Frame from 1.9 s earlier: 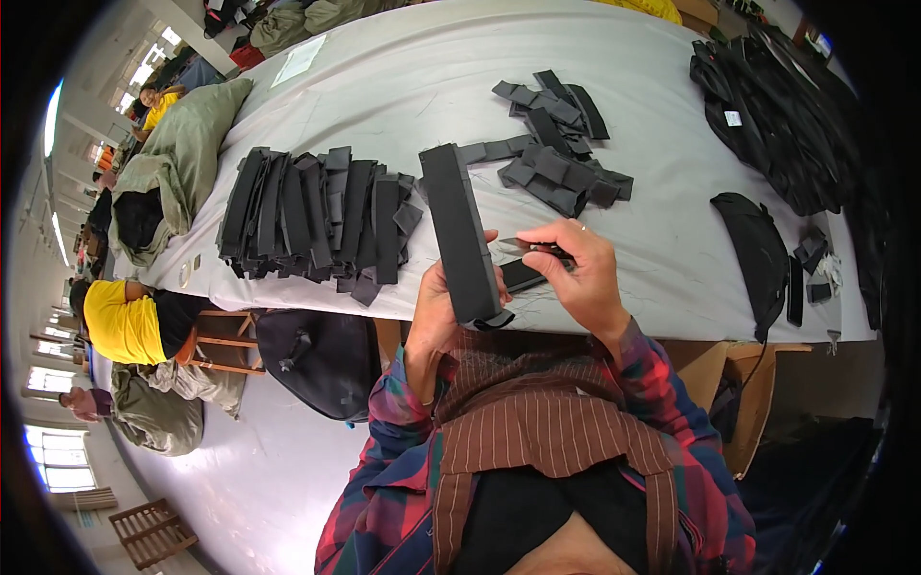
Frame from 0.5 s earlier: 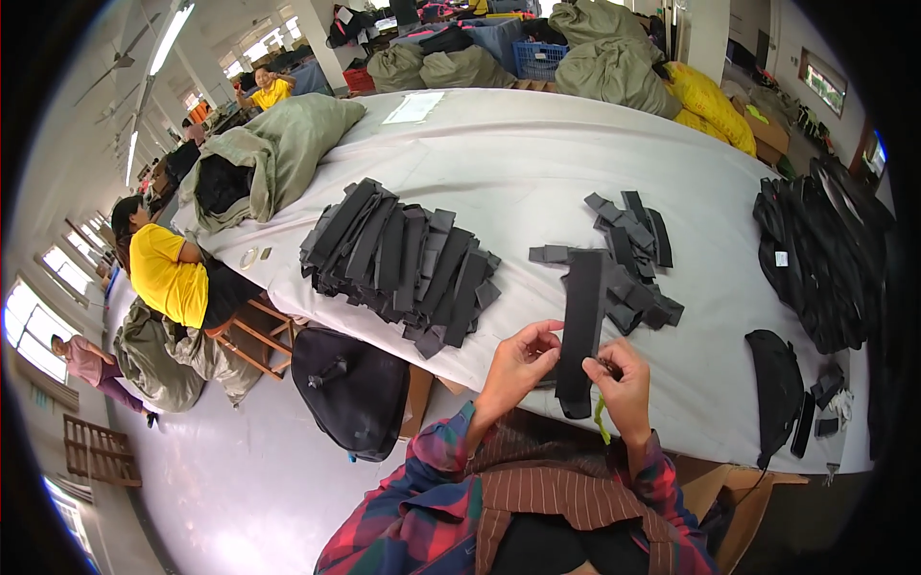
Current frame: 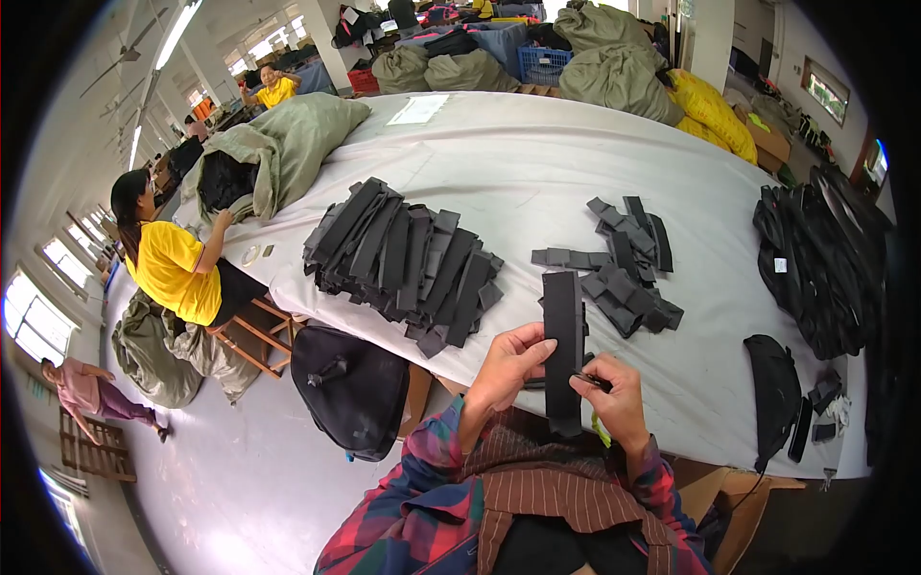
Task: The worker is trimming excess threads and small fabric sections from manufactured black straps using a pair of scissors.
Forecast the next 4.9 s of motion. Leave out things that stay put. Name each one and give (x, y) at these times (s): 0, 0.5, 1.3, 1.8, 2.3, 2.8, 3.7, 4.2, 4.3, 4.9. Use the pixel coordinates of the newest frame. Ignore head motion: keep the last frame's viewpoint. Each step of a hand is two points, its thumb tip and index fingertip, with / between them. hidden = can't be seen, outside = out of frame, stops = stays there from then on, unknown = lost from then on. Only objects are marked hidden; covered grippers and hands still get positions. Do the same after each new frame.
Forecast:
black fabric strap: (563, 349) (548, 348) (560, 367) (559, 373) (565, 378) (564, 384) (548, 334) stops
small thread scissors with green cord: (594, 381) (596, 361) (592, 338) (581, 342) (596, 331) (595, 315) (587, 356) (599, 366) stops
left hand: (552, 343)/(563, 332) (535, 326)/(535, 326) (546, 343)/(548, 340) (553, 351)/(555, 346) (559, 361)/(564, 357) (563, 367)/(570, 360) (534, 329)/(541, 311) (534, 335)/(529, 317) (520, 317)/(518, 298) (427, 244)/(451, 212)
right hand: (573, 382)/(587, 384) (578, 367)/(586, 346) (592, 339)/(594, 326) (582, 348)/(587, 336) (590, 335)/(597, 328) (595, 319)/(598, 312) (582, 363)/(585, 348) (596, 373)/(597, 359) stops

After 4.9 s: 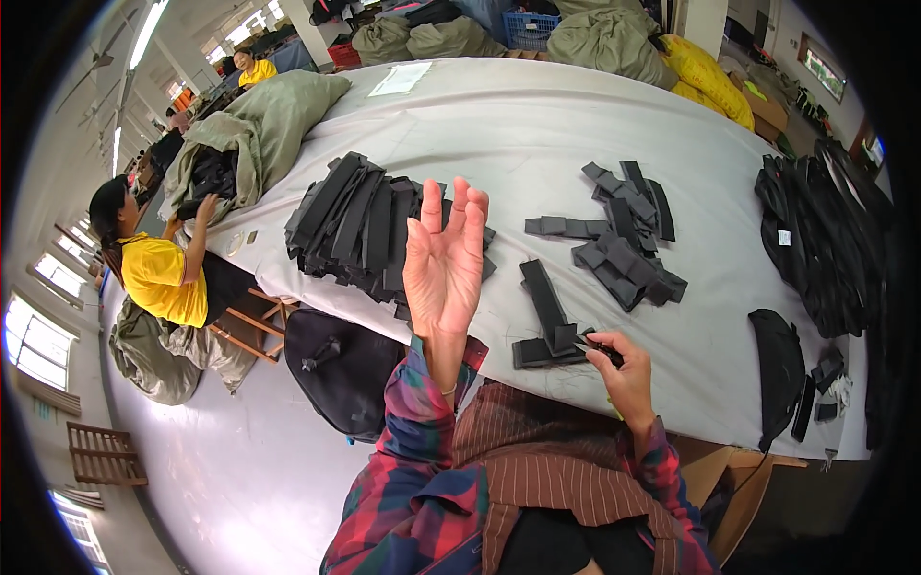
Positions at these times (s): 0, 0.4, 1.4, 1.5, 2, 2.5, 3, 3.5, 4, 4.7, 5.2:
black fabric strap: (547, 306) (547, 306) (547, 306) (547, 306) (547, 306) (547, 306) (547, 306) (555, 304) (544, 282) (550, 293) (577, 294)
small thread scissors with green cord: (600, 348) (601, 346) (594, 348) (595, 348) (596, 347) (599, 355) (592, 334) (578, 334) (582, 369) (606, 364) (595, 358)
right hand: (592, 353)/(593, 339) (592, 352)/(593, 338) (585, 351)/(586, 338) (586, 351)/(586, 338) (586, 351)/(588, 337) (589, 360)/(592, 345) (583, 343)/(587, 325) (580, 337)/(580, 325) (584, 367)/(573, 354) (585, 361)/(586, 356) (588, 355)/(581, 324)

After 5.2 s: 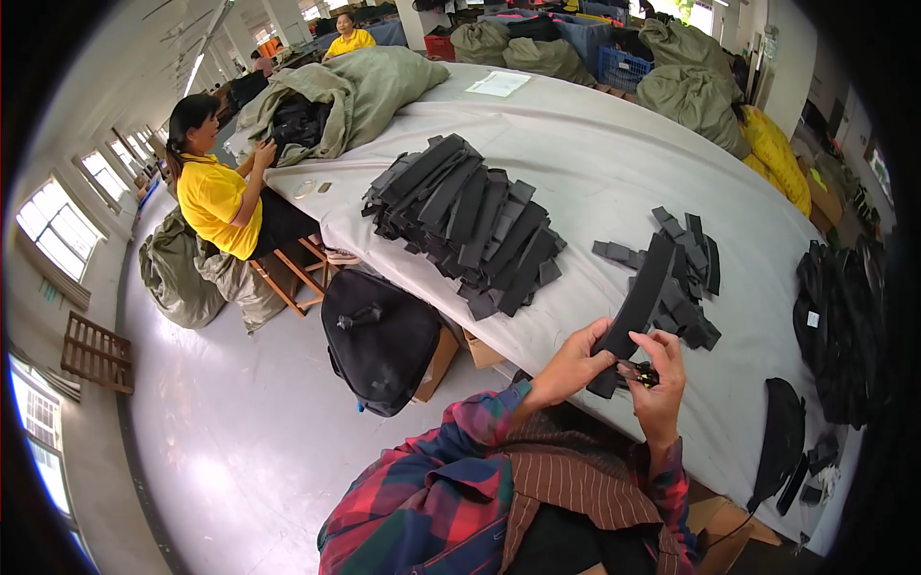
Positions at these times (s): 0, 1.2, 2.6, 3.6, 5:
black fabric strap: (636, 312) (622, 347) (611, 334) (618, 330) (640, 334)
small thread scissors with green cord: (638, 372) (676, 335) (658, 349) (668, 353) (646, 397)
left hand: (614, 357)/(628, 333) (610, 356)/(620, 349) (605, 330)/(611, 325) (608, 334)/(615, 328) (630, 352)/(633, 329)
right hand: (630, 371)/(634, 338) (660, 323)/(652, 334) (650, 350)/(657, 335) (654, 356)/(663, 337) (633, 384)/(636, 362)

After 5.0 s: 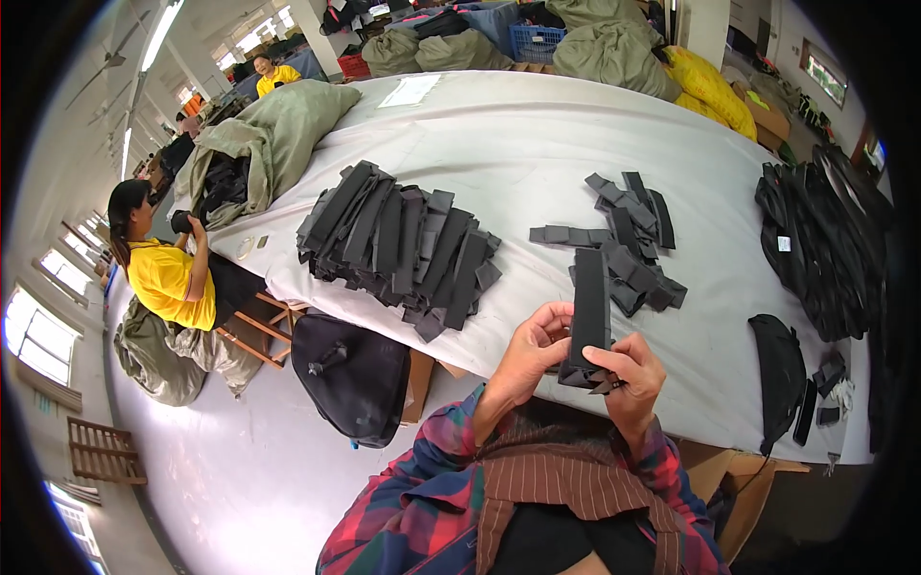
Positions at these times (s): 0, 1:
left hand: (582, 340)/(582, 314) (344, 214)/(372, 171)
right hand: (595, 371)/(588, 352) (617, 377)/(601, 356)

